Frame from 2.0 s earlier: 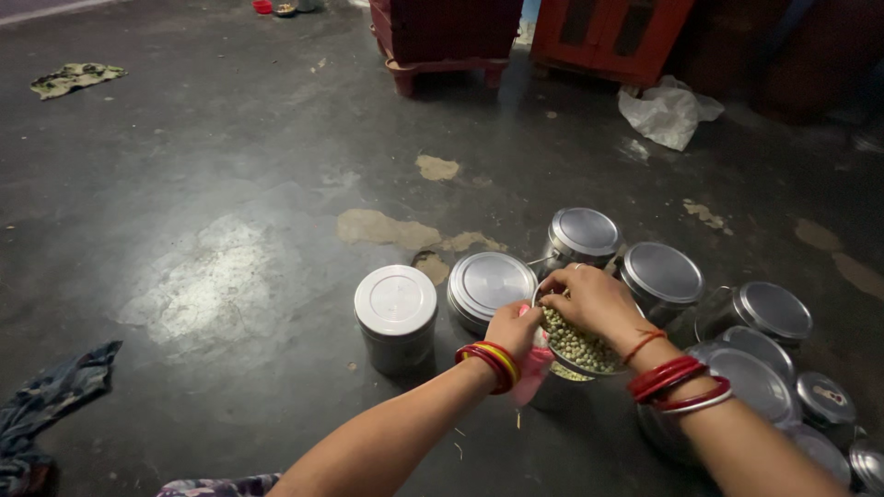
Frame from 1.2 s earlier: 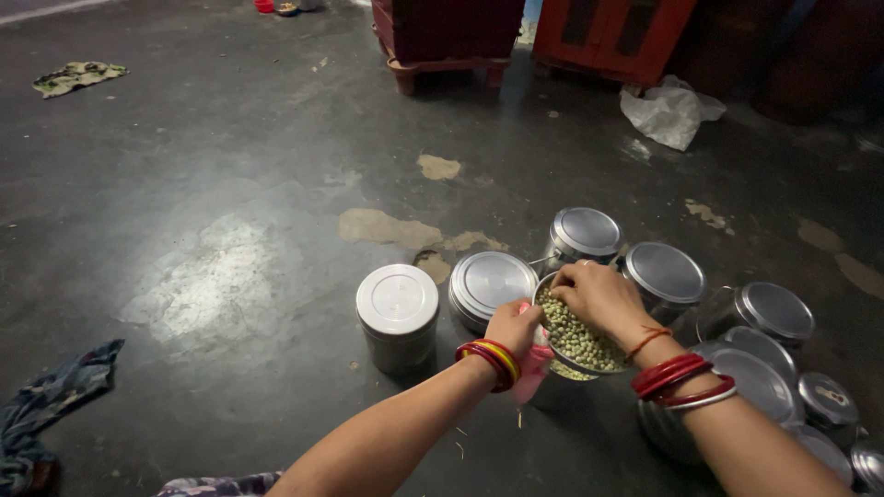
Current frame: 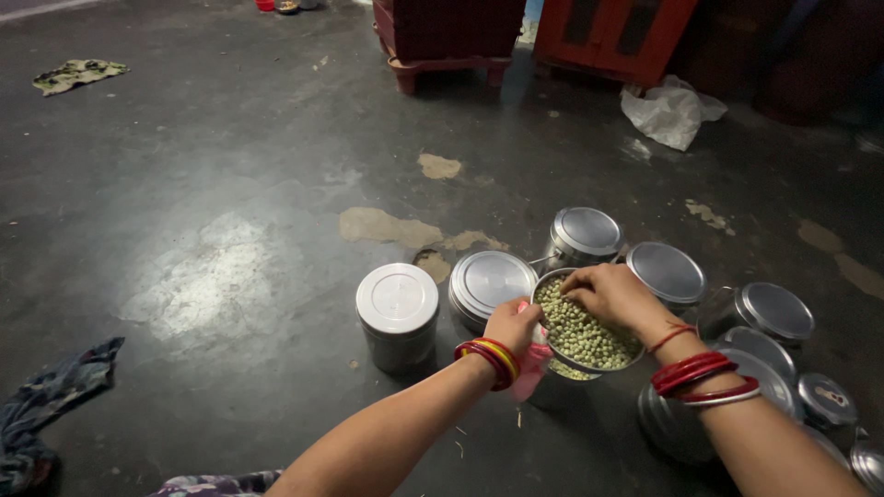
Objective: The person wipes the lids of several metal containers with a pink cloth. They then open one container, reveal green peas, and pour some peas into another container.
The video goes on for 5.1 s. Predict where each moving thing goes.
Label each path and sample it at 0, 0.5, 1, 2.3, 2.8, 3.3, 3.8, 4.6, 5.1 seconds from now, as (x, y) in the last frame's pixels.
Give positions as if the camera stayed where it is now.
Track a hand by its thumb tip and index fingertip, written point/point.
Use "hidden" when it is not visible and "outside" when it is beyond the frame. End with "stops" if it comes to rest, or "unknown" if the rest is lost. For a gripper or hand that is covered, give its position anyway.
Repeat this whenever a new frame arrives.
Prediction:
right hand: (570, 297)/(565, 288) (571, 309)/(567, 298) (573, 292)/(575, 285) (635, 302)/(608, 305) (609, 300)/(572, 281) (609, 307)/(598, 299) (590, 287)/(591, 282) (580, 291)/(572, 282) (627, 330)/(623, 321)

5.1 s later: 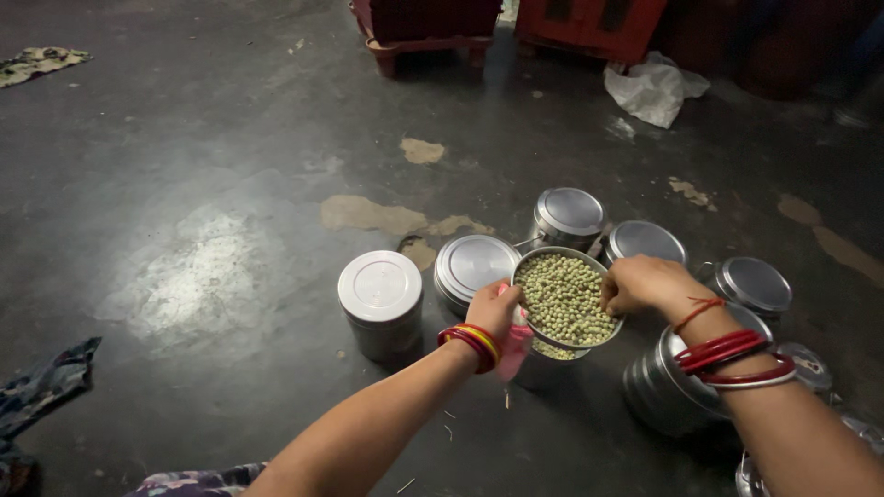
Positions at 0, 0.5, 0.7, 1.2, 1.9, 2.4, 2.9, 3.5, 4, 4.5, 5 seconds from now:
round steel lid: (568, 298) (563, 299) (563, 300) (562, 302) (566, 284) (574, 283) (566, 276) (569, 265) (573, 269) (564, 274) (582, 279)
pink cloth: (515, 349) (513, 349) (512, 349) (510, 352) (519, 343) (536, 340) (536, 323) hidden hidden hidden hidden
heap of green peas: (565, 300) (562, 301) (561, 301) (559, 306) (566, 285) (572, 285) (562, 278) (564, 284) (557, 335) stops
left hand: (519, 293)/(528, 299) (517, 295)/(526, 299) (516, 293)/(526, 297) (517, 294)/(526, 298) (519, 288)/(528, 292) (536, 285)/(544, 281) (532, 278)/(533, 265) (534, 277)/(528, 251) (532, 284)/(533, 252) (523, 289)/(521, 261) (536, 296)/(541, 272)
right hand: (611, 312)/(607, 303) (605, 318)/(603, 305) (603, 316)/(602, 306) (552, 287)/(553, 280) (598, 260)/(616, 236) (606, 269)/(590, 265) (619, 250)/(594, 260) (625, 252)/(613, 262) (635, 259)/(600, 268) (613, 269)/(593, 271) (635, 265)/(603, 264)

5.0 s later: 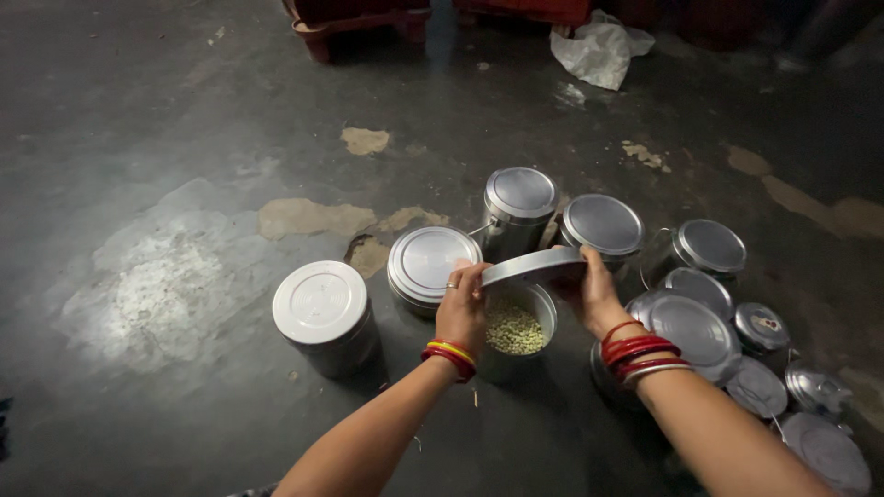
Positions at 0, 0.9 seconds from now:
round steel lid: (532, 269) (491, 269)
left hand: (484, 295)/(486, 269) (443, 277)/(439, 257)
right hand: (586, 247)/(554, 249) (513, 272)/(515, 257)

